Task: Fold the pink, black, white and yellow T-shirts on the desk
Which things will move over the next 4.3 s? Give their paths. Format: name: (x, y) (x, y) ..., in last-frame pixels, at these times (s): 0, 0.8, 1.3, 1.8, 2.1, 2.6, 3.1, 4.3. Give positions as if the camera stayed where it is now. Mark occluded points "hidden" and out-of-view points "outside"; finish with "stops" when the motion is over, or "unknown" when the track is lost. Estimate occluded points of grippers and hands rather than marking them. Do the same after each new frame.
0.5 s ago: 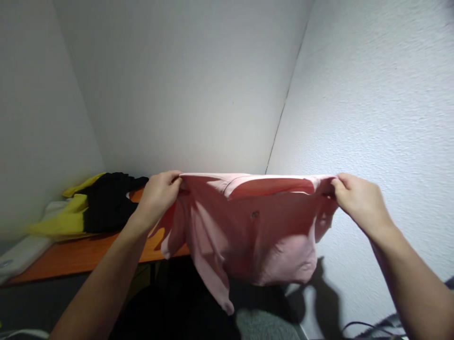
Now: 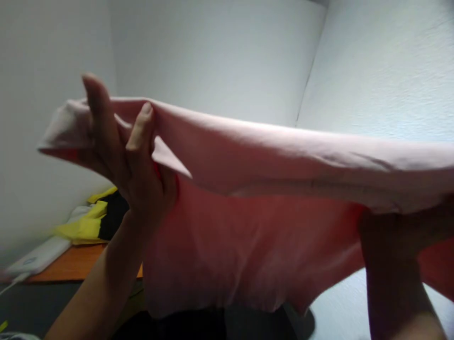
pink T-shirt: (237, 243) (221, 233) (223, 242) (227, 238) (229, 243) stops

